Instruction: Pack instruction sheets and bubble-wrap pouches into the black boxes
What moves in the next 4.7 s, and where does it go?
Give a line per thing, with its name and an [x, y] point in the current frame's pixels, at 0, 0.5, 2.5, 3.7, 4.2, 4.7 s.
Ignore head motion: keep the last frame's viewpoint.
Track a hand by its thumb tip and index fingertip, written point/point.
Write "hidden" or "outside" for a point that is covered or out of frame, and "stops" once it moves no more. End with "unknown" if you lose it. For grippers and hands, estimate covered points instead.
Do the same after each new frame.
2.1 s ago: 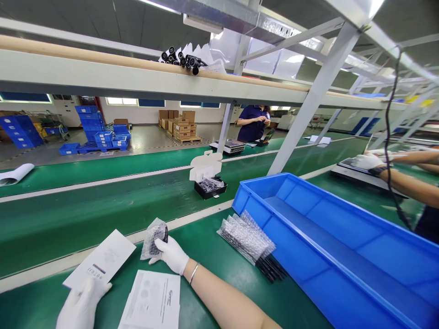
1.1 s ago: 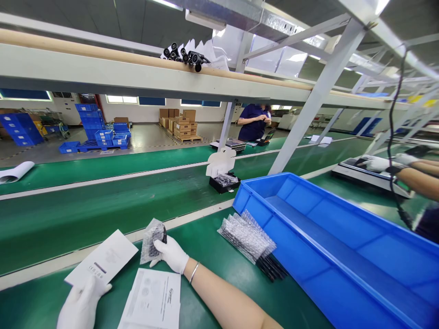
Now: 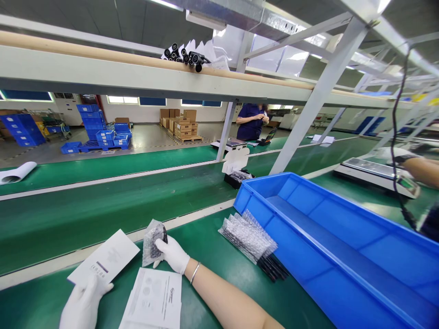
white instruction sheet: [105, 260] hidden hidden [53, 300] [64, 290] [92, 256]
bubble-wrap pouch with black part: [154, 241] [154, 241] [154, 240] [42, 264] [26, 233] [37, 237]
right hand: [155, 241]/[150, 239] [155, 241]/[150, 240] [158, 235]/[155, 233] [112, 222]/[116, 211] [72, 216]/[85, 209] [89, 213]/[93, 208]

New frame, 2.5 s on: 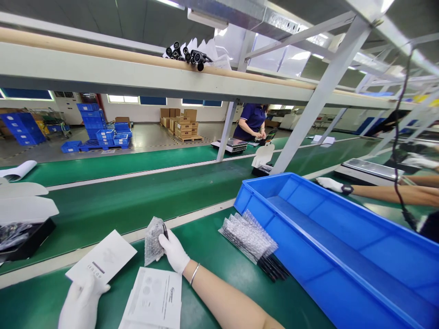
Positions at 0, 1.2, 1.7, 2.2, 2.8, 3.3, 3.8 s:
white instruction sheet: hidden [53, 298] [65, 289] [93, 255] [106, 194] [123, 191] [128, 193]
bubble-wrap pouch with black part: [155, 239] [43, 263] [26, 232] [37, 236] [37, 242] stops
right hand: [159, 234]/[155, 232] [113, 221]/[116, 210] [72, 215]/[86, 208] [89, 212]/[93, 207] [119, 191]/[122, 188] [131, 192]/[133, 190] [140, 214]/[143, 206]

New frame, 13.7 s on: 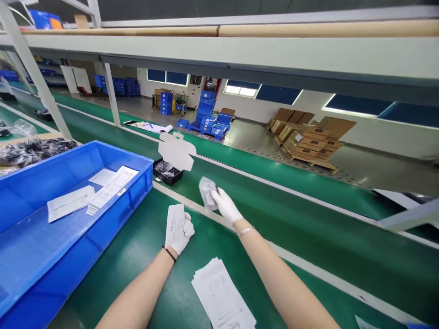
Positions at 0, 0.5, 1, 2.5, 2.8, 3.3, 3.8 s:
white instruction sheet: [176, 225] [174, 233] [195, 224] [224, 178] stops
bubble-wrap pouch with black part: [208, 194] [177, 174] [185, 176] [224, 194] stops
white instruction sheet: [224, 294] [224, 294] [224, 294] [224, 294] [224, 294] [226, 309] [208, 252]
left hand: [184, 215]/[190, 219] [180, 212]/[188, 215] [179, 208]/[183, 211] [184, 212]/[182, 205] [195, 219]/[196, 212] [237, 296]/[240, 300] [220, 255]/[217, 260]
right hand: [213, 191]/[211, 185] [177, 165]/[181, 167] [180, 177]/[188, 171] [224, 199]/[226, 196] [221, 290]/[225, 270] [245, 277]/[240, 278] outside

